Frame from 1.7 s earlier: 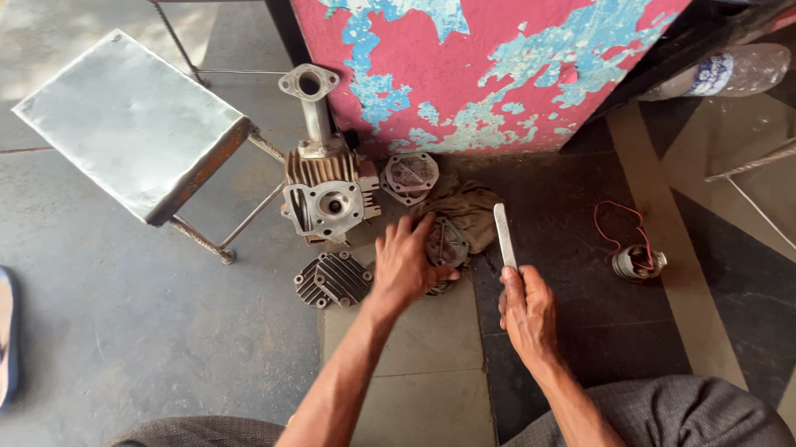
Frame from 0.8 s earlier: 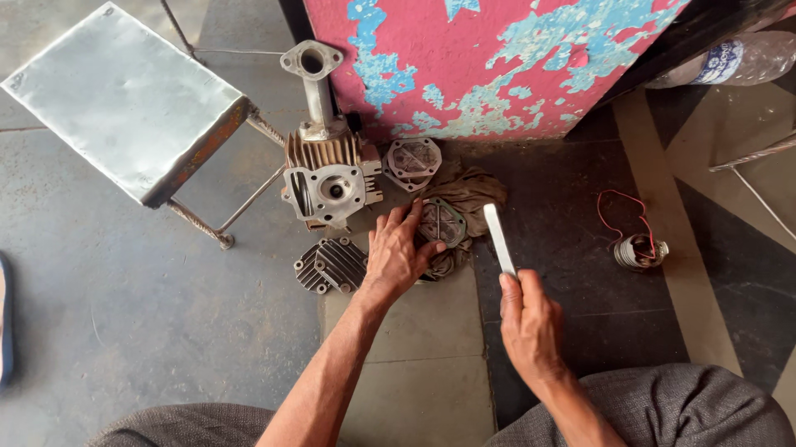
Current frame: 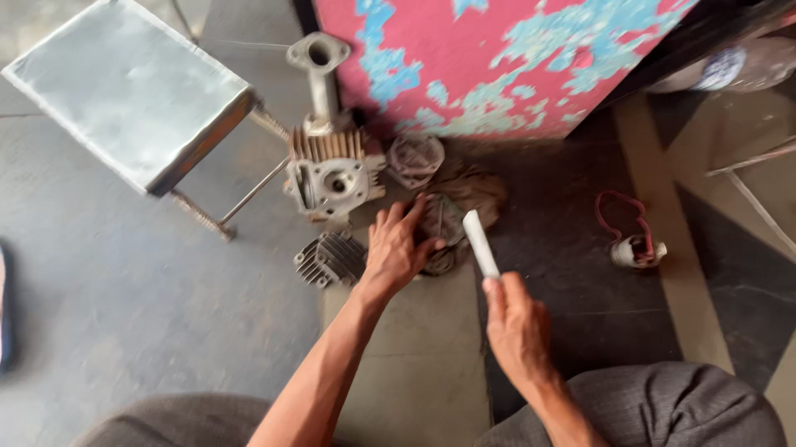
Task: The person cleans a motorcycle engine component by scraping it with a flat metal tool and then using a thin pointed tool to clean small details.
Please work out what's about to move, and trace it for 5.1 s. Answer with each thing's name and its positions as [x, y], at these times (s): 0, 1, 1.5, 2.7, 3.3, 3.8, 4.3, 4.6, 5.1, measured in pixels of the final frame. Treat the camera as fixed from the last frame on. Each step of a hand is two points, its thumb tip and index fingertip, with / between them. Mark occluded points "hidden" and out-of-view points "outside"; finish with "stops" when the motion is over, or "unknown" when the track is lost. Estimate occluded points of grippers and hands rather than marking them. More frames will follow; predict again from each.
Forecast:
flat metal scraper blade: [481, 246] [499, 245] [473, 259] [513, 228] [499, 230] [502, 237] [486, 243] [476, 251] [492, 233]
left hand: [441, 245]/[419, 195] [439, 234]/[423, 196] [450, 243]/[421, 194] [449, 247]/[423, 196] [449, 243]/[425, 191] [457, 253]/[428, 194] [439, 255]/[418, 188] stops
right hand: [491, 285]/[492, 299] [504, 276]/[507, 288] [482, 287]/[491, 302] [521, 264]/[516, 279] [506, 268]/[505, 281] [505, 267]/[499, 286] [493, 272]/[495, 294] [487, 276]/[496, 296] [502, 270]/[505, 285]

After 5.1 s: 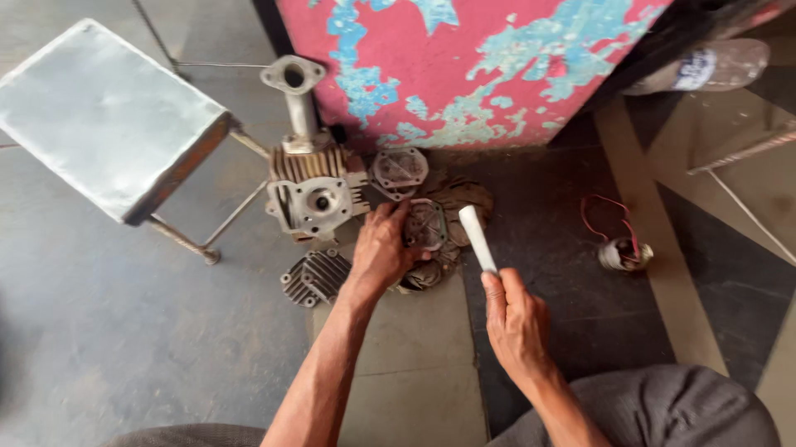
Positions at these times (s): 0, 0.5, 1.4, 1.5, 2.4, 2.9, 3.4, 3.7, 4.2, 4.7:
flat metal scraper blade: [479, 241] [466, 255] [467, 240] [483, 225] [477, 206] [469, 219] [458, 237] [462, 235] [457, 235] [449, 230]
right hand: [490, 278]/[493, 293] [476, 281]/[485, 298] [476, 274]/[481, 288] [490, 264]/[493, 281] [483, 240]/[490, 256] [476, 250]/[484, 265] [469, 265]/[475, 277] [475, 268]/[475, 269] [469, 262]/[478, 277] [459, 253]/[469, 268]

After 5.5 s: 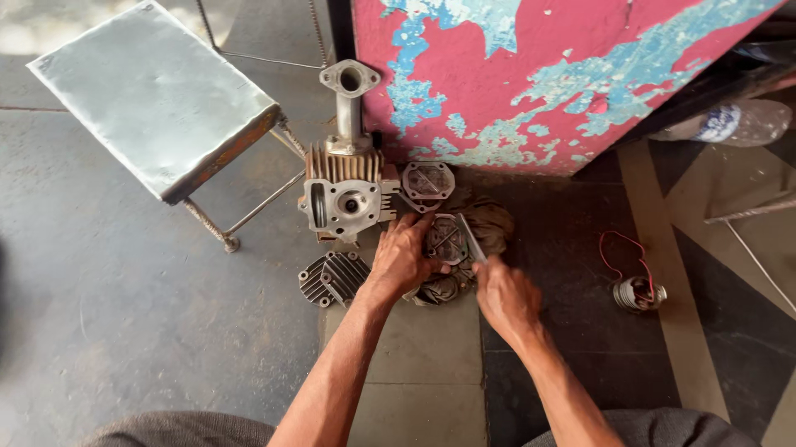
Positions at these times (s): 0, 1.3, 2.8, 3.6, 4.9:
flat metal scraper blade: [471, 240] [496, 257] [473, 255] [479, 262] [490, 249]
left hand: [445, 273]/[432, 212] [449, 262]/[425, 212] [428, 239]/[415, 225] stops
right hand: [478, 261]/[483, 274] [500, 287]/[491, 297] [481, 297]/[486, 312] [491, 300]/[489, 312] [496, 287]/[502, 297]

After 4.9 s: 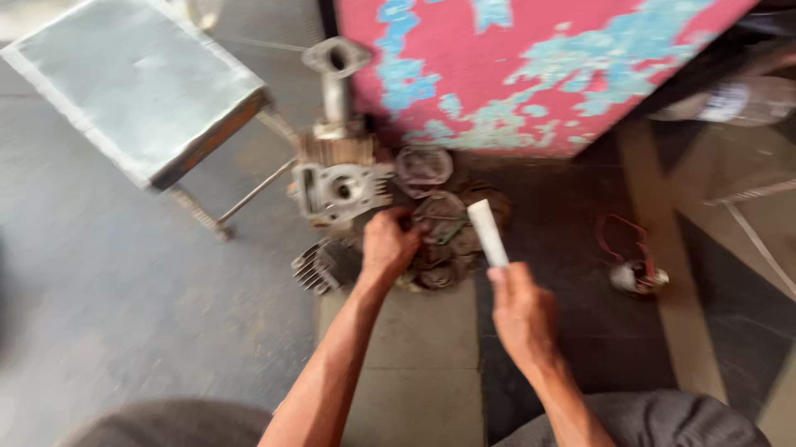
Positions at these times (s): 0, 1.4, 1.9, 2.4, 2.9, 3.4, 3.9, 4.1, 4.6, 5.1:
flat metal scraper blade: [489, 235] [500, 216] [495, 210] [512, 232] [495, 250] [474, 257] [508, 226] [486, 247] [487, 236] [500, 233]
left hand: [424, 224]/[411, 212] [424, 226]/[410, 216] [428, 226]/[413, 216] [454, 245]/[424, 201] [447, 255]/[426, 201] [440, 252]/[425, 202] stops
right hand: [495, 273]/[501, 282] [502, 249]/[508, 260] [499, 246]/[503, 261] [513, 264]/[508, 283] [503, 281]/[502, 296] [481, 286]/[491, 298] [512, 268]/[515, 285] [493, 280]/[497, 291] [494, 276]/[494, 281] [501, 268]/[507, 285]

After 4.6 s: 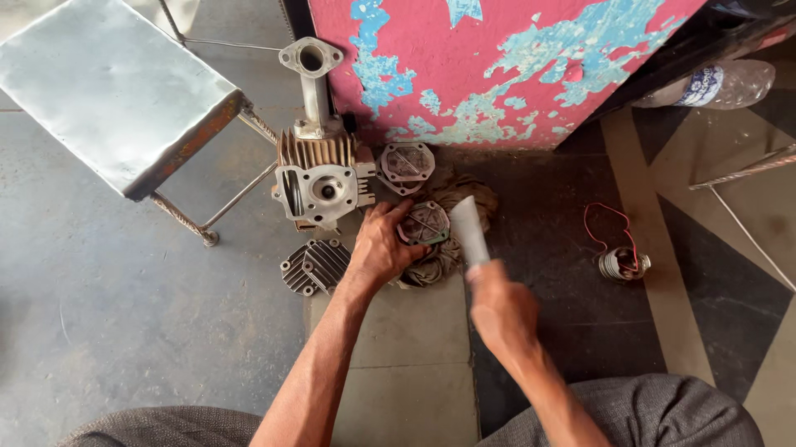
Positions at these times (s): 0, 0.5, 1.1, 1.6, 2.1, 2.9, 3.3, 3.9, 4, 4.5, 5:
flat metal scraper blade: [470, 233] [483, 231] [471, 241] [483, 238] [475, 233] [469, 238] [467, 236] [493, 240] [491, 248] [479, 256] [477, 254]
left hand: [425, 252]/[409, 200] [422, 253]/[407, 202] [423, 253]/[409, 200] [421, 254]/[407, 202] [421, 250]/[407, 200] [423, 249]/[408, 199] [425, 251]/[410, 199] [424, 252]/[409, 200] [423, 253]/[407, 198] [354, 299]/[360, 287] [260, 421]/[280, 361]
right hand: [479, 273]/[479, 278] [485, 265]/[492, 281] [474, 280]/[477, 295] [478, 267]/[484, 284] [476, 265]/[485, 283] [474, 273]/[480, 290] stops

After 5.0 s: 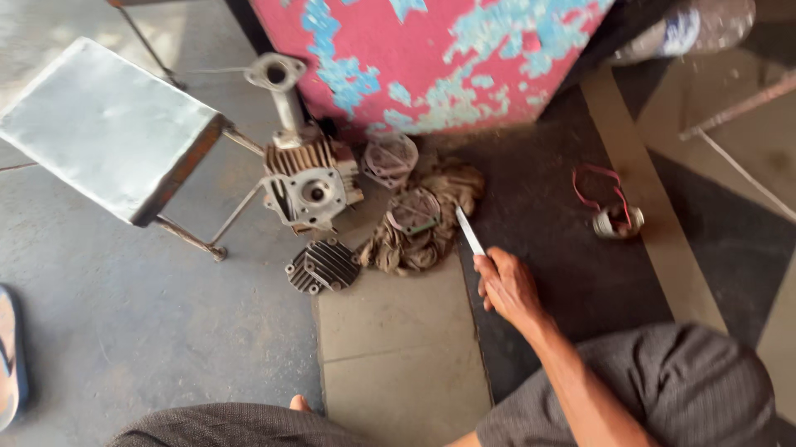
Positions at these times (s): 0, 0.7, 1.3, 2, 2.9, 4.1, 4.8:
flat metal scraper blade: [470, 233] [470, 221] [443, 223] [454, 229] [473, 236] [457, 208] [463, 206]
metal engine cover with green gasket: [414, 211] [414, 211] [414, 211] [414, 211] [418, 222] [436, 212] [435, 215]
left hand: [281, 410]/[295, 354] [348, 377]/[356, 345] [343, 362]/[340, 336] [299, 311]/[278, 290] [426, 250]/[387, 204] [442, 237]/[413, 187] [445, 281]/[433, 248]
right hand: [477, 256]/[479, 272] [474, 243]/[484, 258] [452, 249]/[458, 260] [465, 256]/[472, 269] [467, 241]/[463, 223] [451, 221]/[461, 196] [444, 221]/[470, 205]

